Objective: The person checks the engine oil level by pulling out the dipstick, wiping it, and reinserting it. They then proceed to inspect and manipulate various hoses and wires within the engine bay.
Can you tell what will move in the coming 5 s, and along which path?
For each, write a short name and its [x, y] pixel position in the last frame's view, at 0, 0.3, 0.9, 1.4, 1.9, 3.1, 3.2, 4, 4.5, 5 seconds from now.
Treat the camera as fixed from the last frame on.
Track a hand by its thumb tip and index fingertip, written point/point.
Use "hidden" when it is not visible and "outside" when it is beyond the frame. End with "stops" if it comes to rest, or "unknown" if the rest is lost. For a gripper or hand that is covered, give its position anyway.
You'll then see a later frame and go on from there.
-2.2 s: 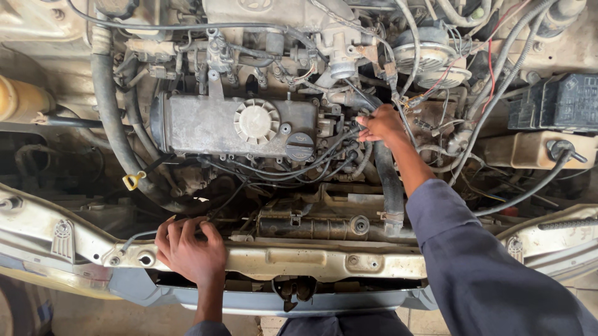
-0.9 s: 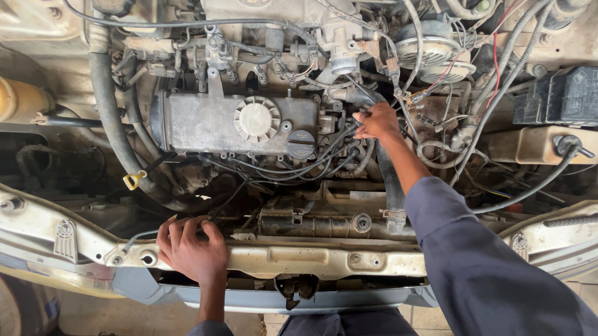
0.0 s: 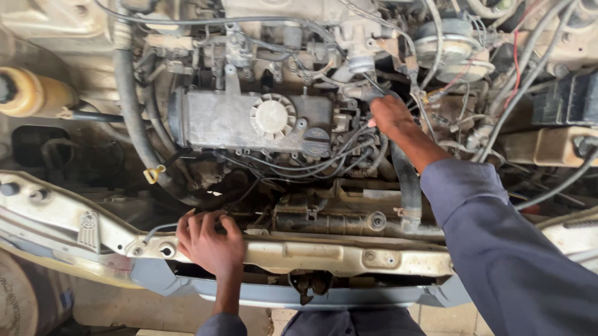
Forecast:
right hand: [372, 120]/[381, 116] [370, 122]/[378, 117] [372, 121]/[376, 118] [375, 115]/[375, 115] [374, 126]/[387, 135] [356, 127]/[376, 125] [356, 127]/[374, 127] [358, 131]/[375, 128] [362, 131]/[376, 127] [367, 133]/[376, 128]

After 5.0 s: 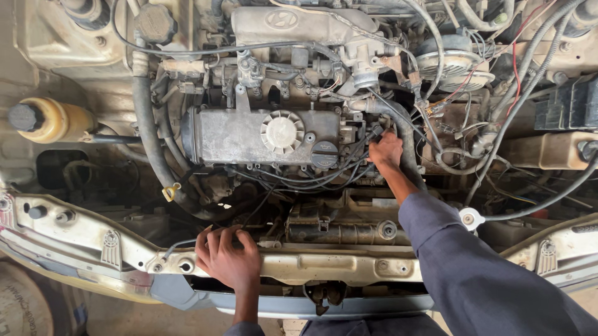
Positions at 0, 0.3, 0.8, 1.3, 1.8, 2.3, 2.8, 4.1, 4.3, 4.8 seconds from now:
right hand: [372, 141]/[381, 136] [370, 141]/[379, 139] [367, 138]/[377, 142] [365, 140]/[377, 145] [365, 138]/[383, 140] [372, 141]/[382, 139] [382, 154]/[381, 139] [374, 141]/[382, 153] [373, 144]/[383, 155] [378, 150]/[385, 157]

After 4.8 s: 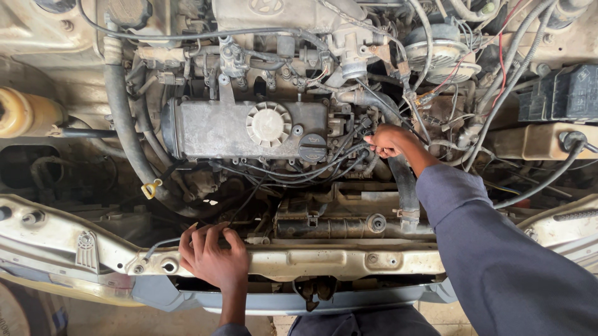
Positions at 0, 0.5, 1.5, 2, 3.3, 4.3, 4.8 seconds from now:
right hand: [365, 143]/[373, 150] [362, 138]/[371, 146] [364, 129]/[370, 131] [370, 125]/[375, 132] [369, 124]/[373, 126] [349, 151]/[370, 141] [362, 139]/[364, 145]

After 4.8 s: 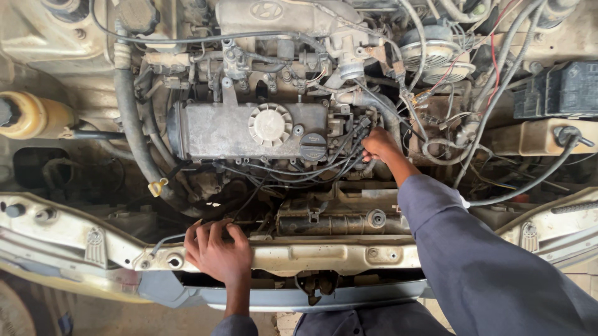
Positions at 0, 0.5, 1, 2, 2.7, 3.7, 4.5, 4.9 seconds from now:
right hand: [362, 140]/[365, 146] [358, 145]/[367, 148] [363, 144]/[368, 147] [349, 148]/[366, 147] [349, 150]/[367, 151] [348, 148]/[366, 147] [351, 145]/[366, 149] [357, 146]/[368, 155]

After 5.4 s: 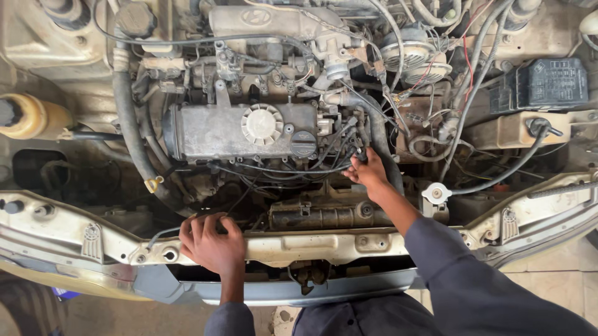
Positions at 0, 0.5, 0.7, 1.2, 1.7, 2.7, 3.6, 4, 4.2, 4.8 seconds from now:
left hand: [223, 218]/[221, 216] [222, 217]/[221, 216] [222, 217]/[221, 216] [222, 219]/[221, 217] [222, 221]/[221, 218] [221, 225]/[221, 222] [218, 229]/[220, 227] [220, 231]/[221, 228] stops
right hand: [352, 159]/[356, 153] [346, 162]/[351, 162] [346, 162]/[350, 162] [346, 163]/[349, 163] [355, 156]/[349, 153] [350, 145]/[365, 145] [351, 155]/[358, 145] [357, 148]/[361, 142] [352, 154]/[365, 143] [353, 149]/[362, 145]

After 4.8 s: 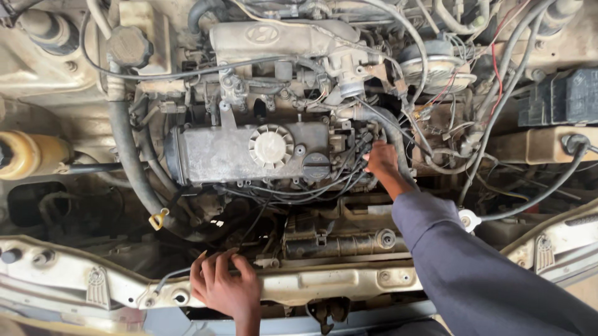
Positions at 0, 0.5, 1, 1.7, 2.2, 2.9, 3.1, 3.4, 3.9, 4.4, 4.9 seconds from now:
black spark plug wire: [362, 171] [360, 168] [358, 170] [361, 170] [359, 169] [359, 173] [364, 171] [370, 177] [370, 180] [370, 177] [370, 174]
left hand: [232, 256]/[231, 252] [231, 250]/[232, 247] [230, 251]/[231, 247] [230, 248]/[230, 245] [230, 250]/[230, 247] [232, 249]/[231, 247] stops
right hand: [363, 155]/[373, 151] [353, 168]/[372, 152] [352, 165]/[362, 157] [353, 168]/[369, 152] [354, 166]/[361, 166] [357, 163]/[357, 167] [357, 169]/[357, 173] [357, 176]/[356, 172] [356, 180]/[357, 172] [359, 176]/[359, 170] [362, 170]/[360, 165]

